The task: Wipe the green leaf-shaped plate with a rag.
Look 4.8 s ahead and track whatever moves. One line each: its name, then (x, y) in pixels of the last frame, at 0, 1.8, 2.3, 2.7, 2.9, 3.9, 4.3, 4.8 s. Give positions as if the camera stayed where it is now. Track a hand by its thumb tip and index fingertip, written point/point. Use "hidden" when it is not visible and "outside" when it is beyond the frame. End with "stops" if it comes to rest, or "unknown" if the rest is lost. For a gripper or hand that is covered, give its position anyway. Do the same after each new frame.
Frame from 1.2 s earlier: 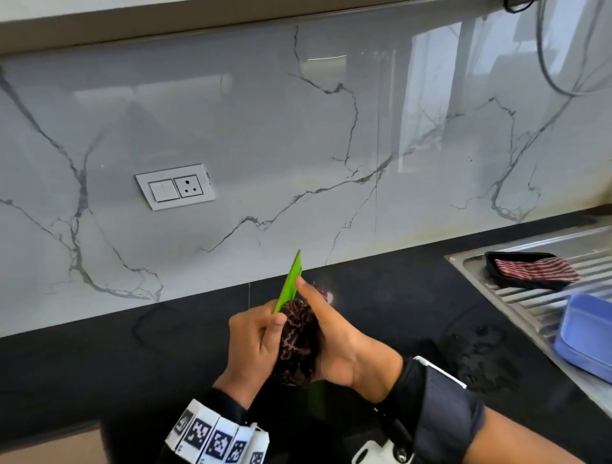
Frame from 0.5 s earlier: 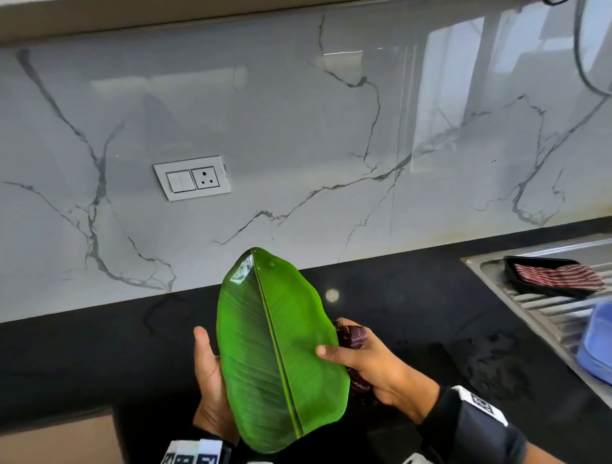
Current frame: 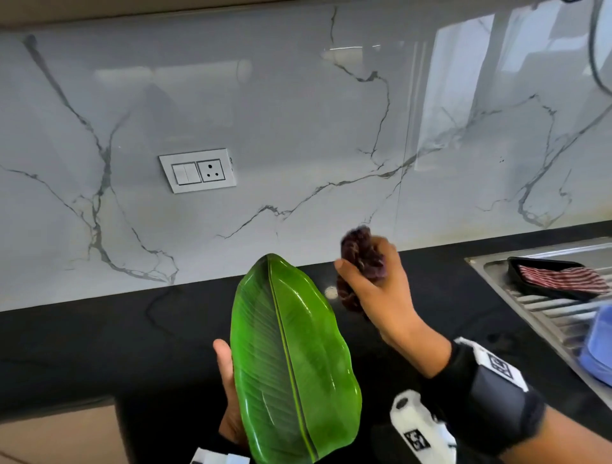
green leaf-shaped plate: hidden hidden (279, 311) (279, 325) (291, 344) (279, 328) (272, 328) (258, 307)
dark maroon checked rag: hidden hidden (296, 390) (320, 321) (294, 289) (290, 279) (289, 294) (307, 380)

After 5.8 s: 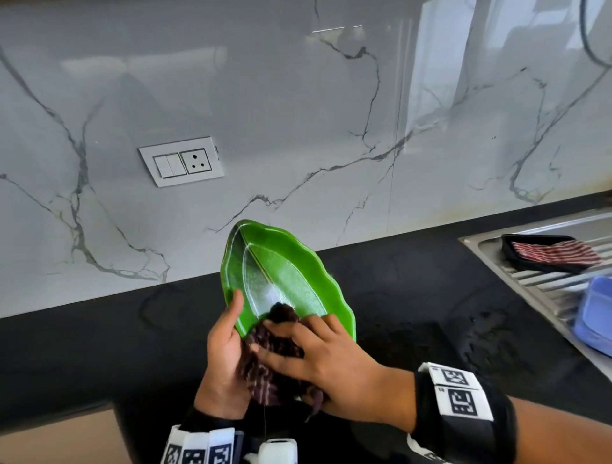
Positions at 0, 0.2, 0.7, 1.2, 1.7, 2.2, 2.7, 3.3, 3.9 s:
green leaf-shaped plate: (284, 292) (288, 300) (290, 321) (321, 346) (320, 299) (407, 322) (377, 311) (432, 288) (466, 319)
dark maroon checked rag: (277, 362) (299, 389) (355, 266) (289, 264) (383, 337) (372, 249) (452, 396) (549, 265) (460, 286)
left hand: (252, 285)/(302, 291) (250, 291)/(288, 279) (249, 298)/(277, 280) (281, 294)/(288, 269) (280, 287)/(282, 259) (354, 288)/(345, 271) (337, 298)/(322, 277) (363, 329)/(333, 304) (535, 322)/(446, 342)
right hand: (311, 396)/(256, 342) (330, 420)/(276, 391) (350, 286)/(335, 256) (319, 292)/(286, 257) (398, 375)/(372, 331) (385, 277)/(360, 223) (480, 422)/(448, 386) (529, 255)/(504, 248) (458, 313)/(440, 285)

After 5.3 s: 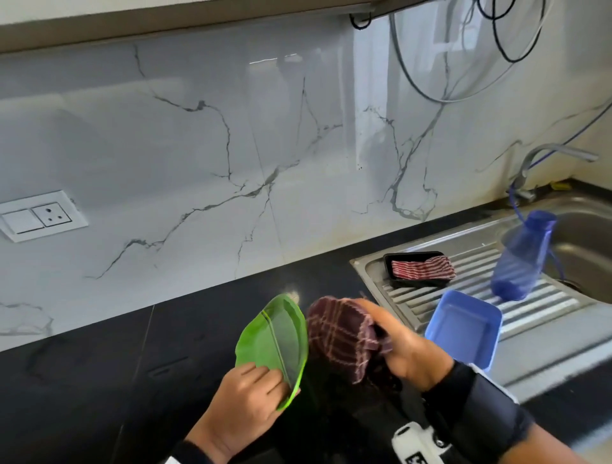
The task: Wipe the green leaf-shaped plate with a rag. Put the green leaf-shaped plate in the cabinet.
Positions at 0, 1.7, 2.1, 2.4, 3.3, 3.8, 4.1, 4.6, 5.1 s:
green leaf-shaped plate: (274, 346) hidden hidden hidden hidden hidden hidden hidden outside

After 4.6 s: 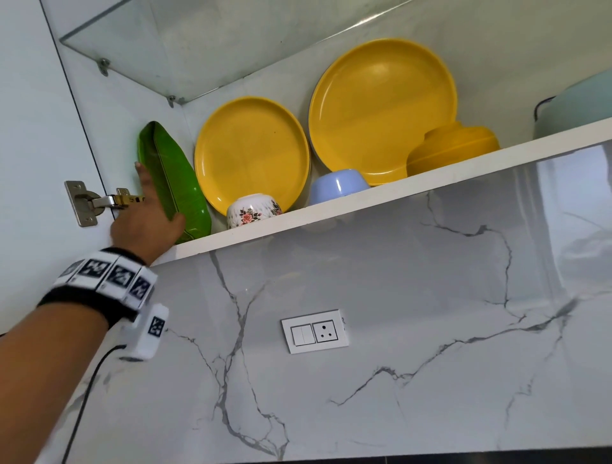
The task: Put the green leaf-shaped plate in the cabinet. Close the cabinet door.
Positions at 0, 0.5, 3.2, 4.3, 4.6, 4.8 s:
ribbed taupe cabinet door with label: (36, 167) (36, 167) hidden (234, 29) (256, 51) (262, 53)

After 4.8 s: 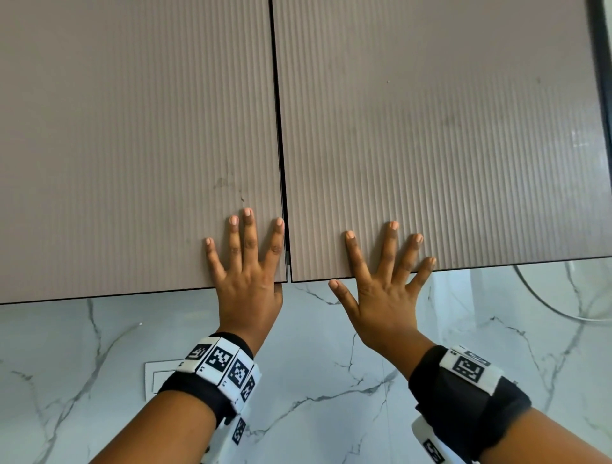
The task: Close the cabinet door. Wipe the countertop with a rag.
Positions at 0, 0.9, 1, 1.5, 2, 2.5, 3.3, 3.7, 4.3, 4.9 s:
ribbed taupe cabinet door with label: (139, 145) (257, 271) (257, 271) hidden hidden hidden hidden hidden hidden hidden
ribbed taupe cabinet door: (442, 134) (430, 249) (430, 249) hidden hidden hidden hidden hidden hidden hidden
left hand: (268, 280)/(273, 221) outside outside outside outside outside outside outside outside outside
right hand: (333, 278)/(355, 234) outside outside outside outside outside outside outside outside outside

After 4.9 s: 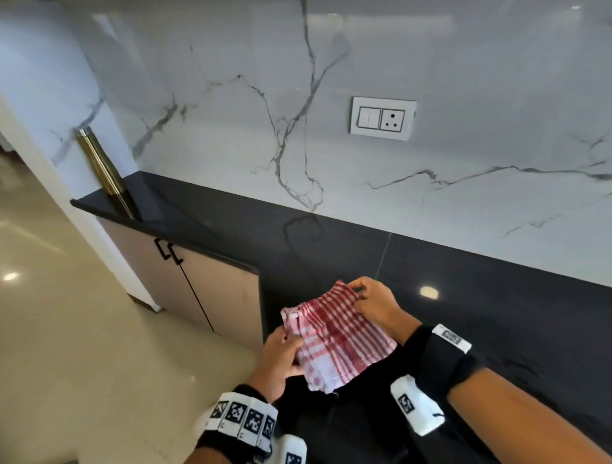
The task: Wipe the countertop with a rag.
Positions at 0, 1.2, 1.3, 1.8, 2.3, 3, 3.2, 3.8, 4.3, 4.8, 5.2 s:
red and white striped rag: (337, 337) (290, 231) (283, 238) (297, 220) (266, 237) (252, 231) (258, 218) (321, 216) (310, 220) (271, 211) (346, 224)
left hand: (307, 336)/(311, 329) (269, 235)/(264, 226) (270, 234)/(265, 228) (243, 232)/(237, 223) (232, 226)/(229, 227) (231, 223)/(230, 225) (235, 225)/(230, 227) (235, 230)/(230, 231) (240, 226)/(233, 228) stops
right hand: (356, 307)/(348, 294) (282, 244)/(296, 237) (275, 262)/(280, 246) (298, 243)/(299, 232) (271, 273)/(257, 264) (246, 261)/(237, 251) (253, 242)/(248, 229) (318, 228)/(335, 222) (298, 228)/(313, 217) (258, 218)/(269, 208) (342, 235)/(354, 223)

